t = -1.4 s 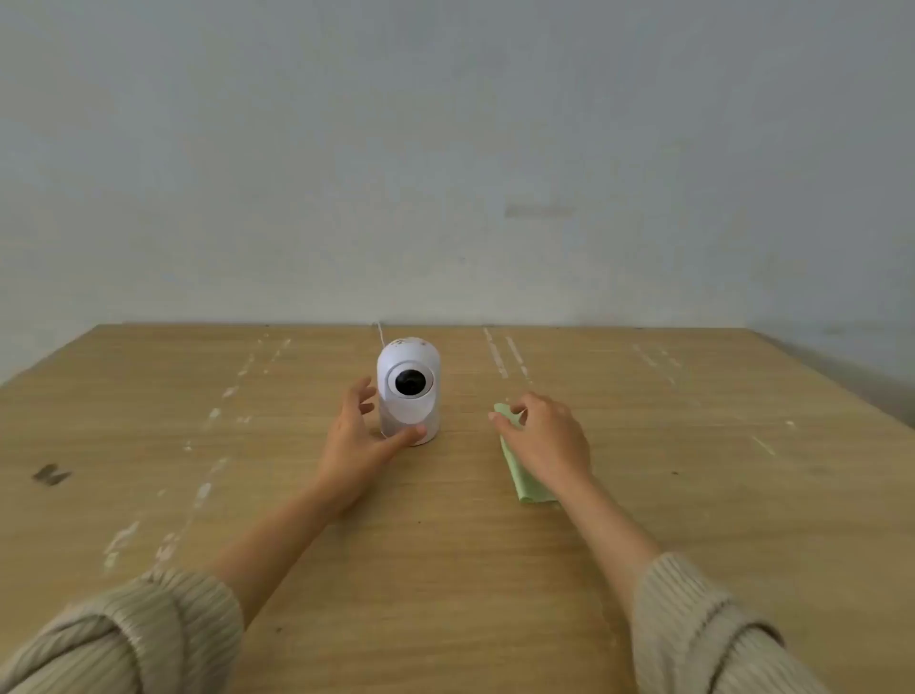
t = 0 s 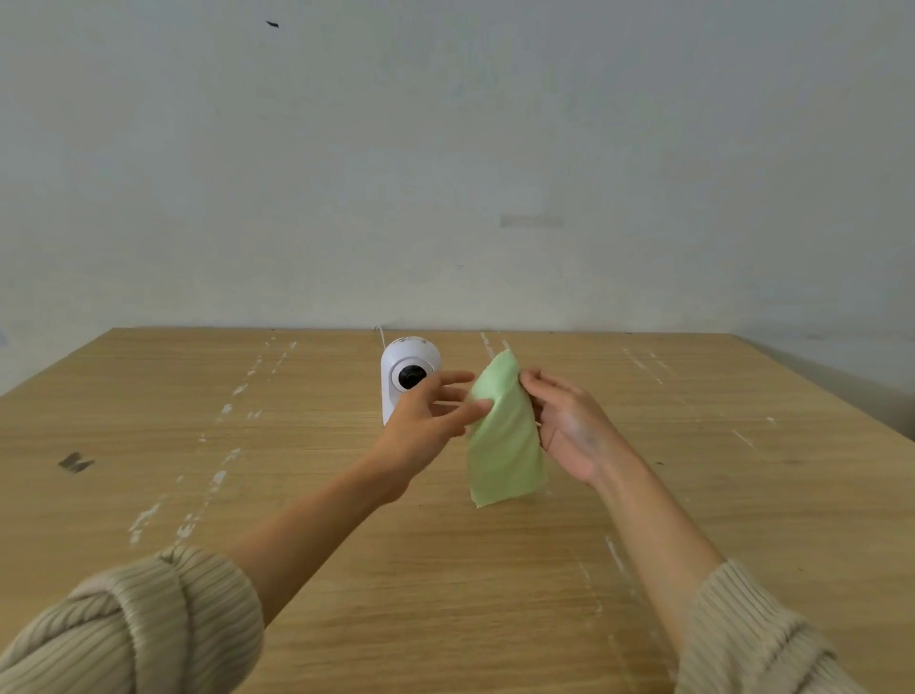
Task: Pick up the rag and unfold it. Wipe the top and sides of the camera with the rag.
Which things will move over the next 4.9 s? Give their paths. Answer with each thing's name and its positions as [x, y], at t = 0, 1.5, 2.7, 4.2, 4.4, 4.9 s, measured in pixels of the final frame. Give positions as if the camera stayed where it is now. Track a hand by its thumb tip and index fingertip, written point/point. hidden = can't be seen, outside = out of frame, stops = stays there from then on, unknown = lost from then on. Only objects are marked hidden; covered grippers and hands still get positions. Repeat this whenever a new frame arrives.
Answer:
light green rag: [505, 429] [478, 363] [424, 341] [442, 359] [442, 359] [397, 332]
left hand: [487, 399]/[482, 381] [417, 424]/[395, 367] [415, 423]/[398, 371] [417, 421]/[395, 371] [429, 416]/[389, 371] [419, 423]/[393, 374]
right hand: [514, 375]/[509, 381] [465, 339]/[472, 329] [436, 346]/[427, 329] [435, 341]/[422, 338] [436, 345]/[424, 328] [398, 325]/[403, 341]

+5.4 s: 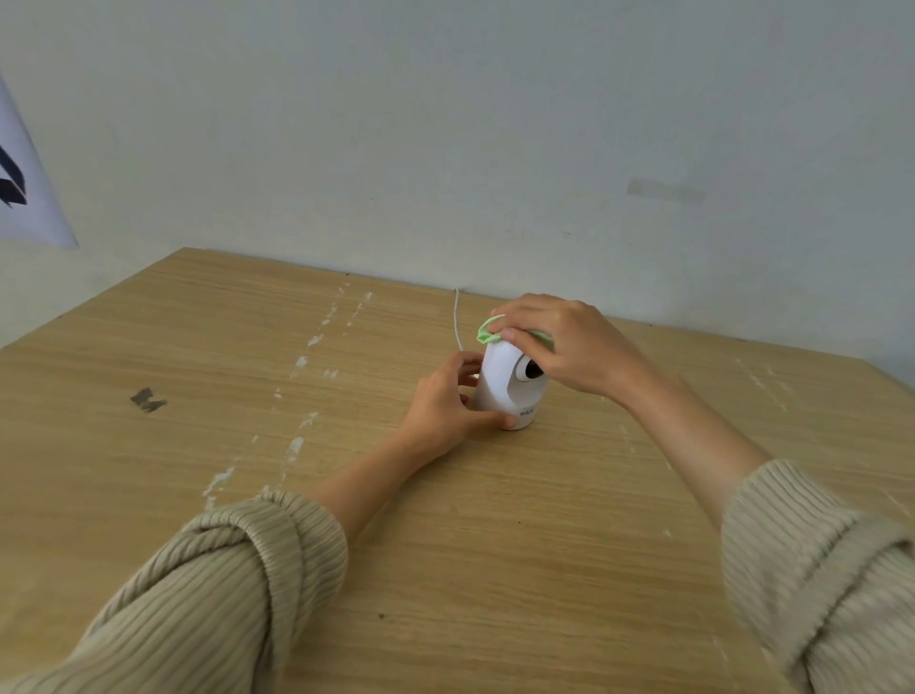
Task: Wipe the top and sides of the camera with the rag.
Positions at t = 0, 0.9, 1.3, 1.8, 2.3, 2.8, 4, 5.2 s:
light green rag: [495, 333] [502, 343] [523, 318] [507, 326] [539, 341] [542, 414] [560, 428] [569, 429]
left hand: [516, 422]/[486, 358] [512, 423]/[500, 378] [514, 423]/[503, 369] [513, 423]/[501, 376] [514, 425]/[502, 372] [519, 429]/[488, 368] stops
right hand: [505, 328]/[489, 329] [486, 370]/[492, 377] [520, 318]/[503, 317] [493, 357]/[490, 362] [540, 331]/[525, 309] [552, 390]/[547, 363] [576, 422]/[559, 380] [589, 419]/[572, 391]

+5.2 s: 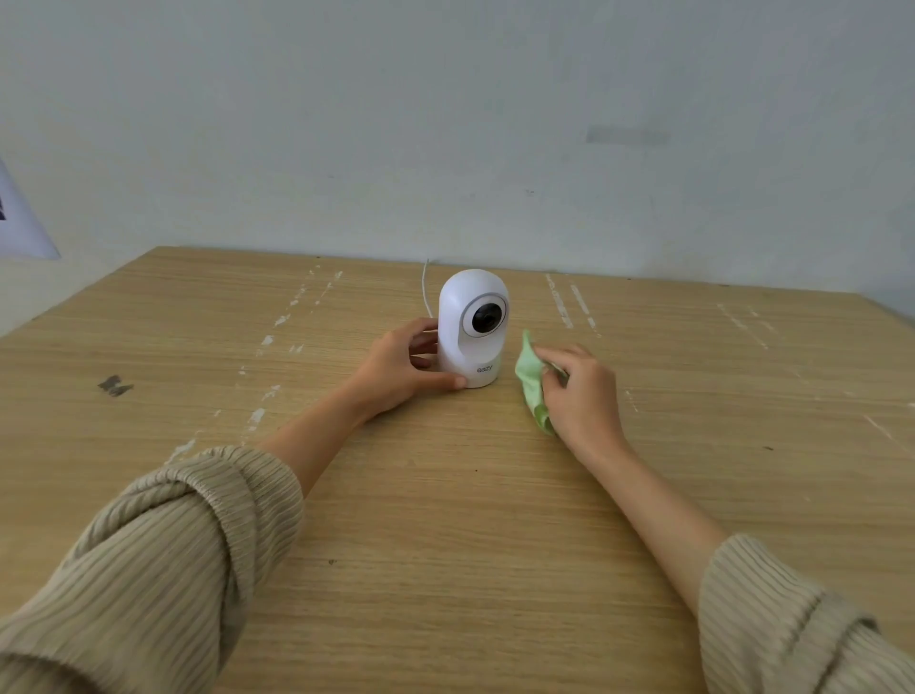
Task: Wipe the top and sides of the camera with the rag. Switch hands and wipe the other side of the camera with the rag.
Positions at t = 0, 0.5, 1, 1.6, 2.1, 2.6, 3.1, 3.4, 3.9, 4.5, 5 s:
light green rag: [532, 381] [488, 390] [474, 410] [435, 363] [440, 364] [448, 351] [433, 317] [445, 304] [432, 325] [420, 356] [433, 355]
left hand: [465, 389]/[452, 330] [456, 389]/[451, 332] [430, 373]/[425, 366] [426, 374]/[430, 342] [441, 360]/[429, 347] [451, 348]/[435, 329] [447, 345]/[443, 310] [448, 339]/[445, 284] [455, 320]/[440, 312] [427, 341]/[420, 330] [429, 344]/[433, 327]
right hand: [550, 368]/[533, 342] [499, 376]/[490, 362] [468, 381]/[482, 372] [473, 368]/[499, 313] [466, 366]/[490, 319] stops

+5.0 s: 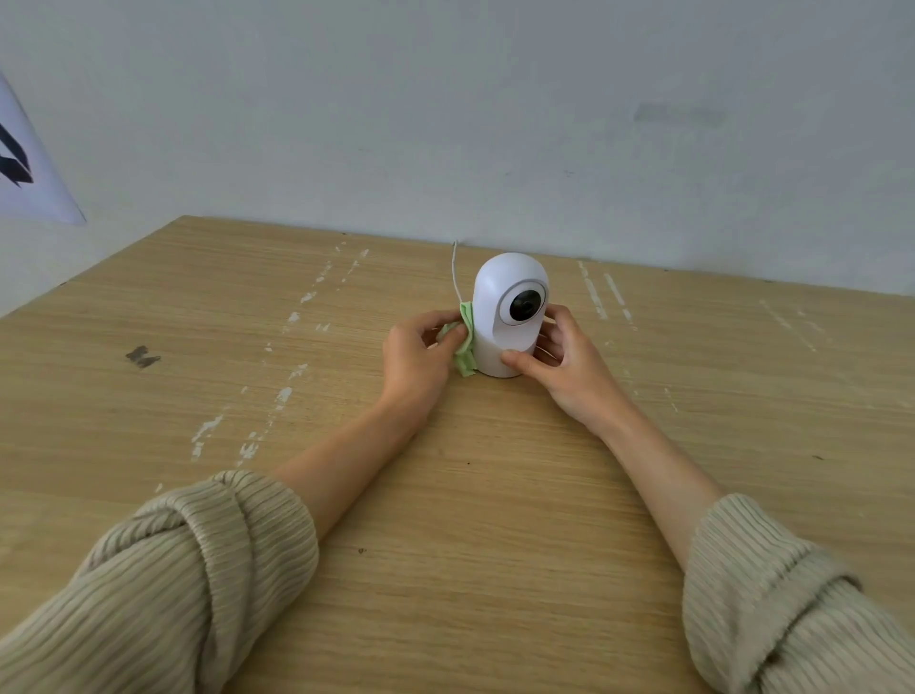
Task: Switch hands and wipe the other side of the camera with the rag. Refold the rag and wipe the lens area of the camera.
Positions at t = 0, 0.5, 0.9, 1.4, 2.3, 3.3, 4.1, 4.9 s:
light green rag: [465, 341] [464, 313] [465, 278] [515, 360] [565, 400] [546, 377] [543, 388] [544, 326]
left hand: [461, 328]/[466, 311] [465, 303]/[478, 295] [459, 264]/[480, 255] [510, 348]/[488, 334] [555, 369]/[557, 371] [510, 344]/[514, 320] [539, 347]/[539, 343] [514, 371]/[490, 304]
right hand: [502, 355]/[527, 309] [502, 354]/[525, 308] [502, 356]/[523, 309] [525, 359]/[530, 329] [564, 343]/[567, 350] [581, 356]/[576, 341] [559, 351]/[560, 339] [554, 308]/[560, 301]

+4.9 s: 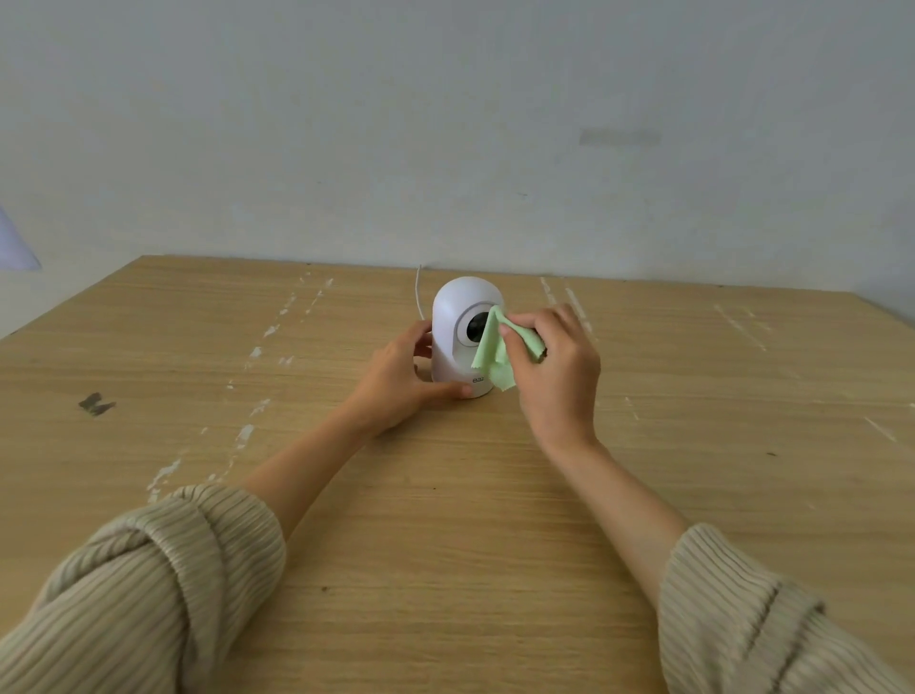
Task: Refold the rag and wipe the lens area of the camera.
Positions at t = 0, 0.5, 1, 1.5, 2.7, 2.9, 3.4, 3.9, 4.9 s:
light green rag: [500, 346] [486, 323] [482, 327] [521, 331] [482, 342] [482, 355] [477, 363] [481, 323] [494, 352]
right hand: [509, 328]/[514, 321] [484, 331]/[488, 301] [488, 339]/[466, 317] [535, 334]/[521, 315] [493, 330]/[487, 303] [486, 332]/[499, 309] [485, 338]/[505, 326] [495, 332]/[469, 316] [520, 360]/[495, 349]

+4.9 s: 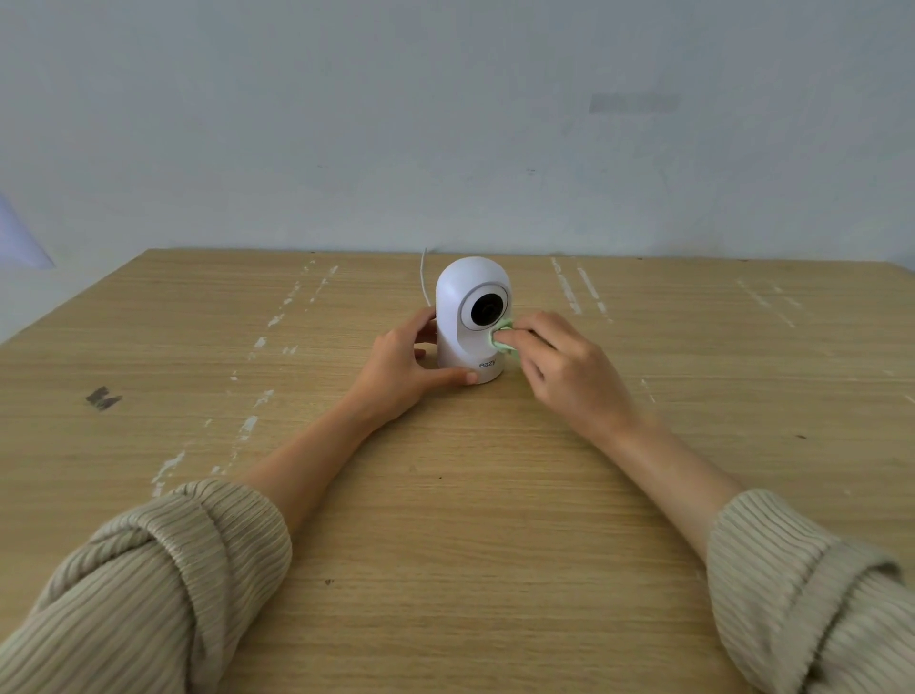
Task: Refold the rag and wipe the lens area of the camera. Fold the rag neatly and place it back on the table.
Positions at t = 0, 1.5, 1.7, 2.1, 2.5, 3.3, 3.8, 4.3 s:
light green rag: [502, 336] [518, 336] [524, 310] [587, 352] [546, 398] [590, 444] [602, 424] [602, 419]
left hand: [477, 378]/[458, 316] [467, 385]/[450, 314] [469, 386]/[451, 314] [463, 390]/[442, 308] [465, 376]/[462, 361] [581, 408]/[561, 427] [609, 394]/[592, 389] [572, 403]/[560, 370]
right hand: [530, 343]/[502, 333] [537, 347]/[512, 341] [535, 324]/[517, 292] [577, 318]/[585, 292] [535, 363]/[532, 344] [608, 394]/[620, 406] [625, 423]/[620, 396] [614, 393]/[608, 396]

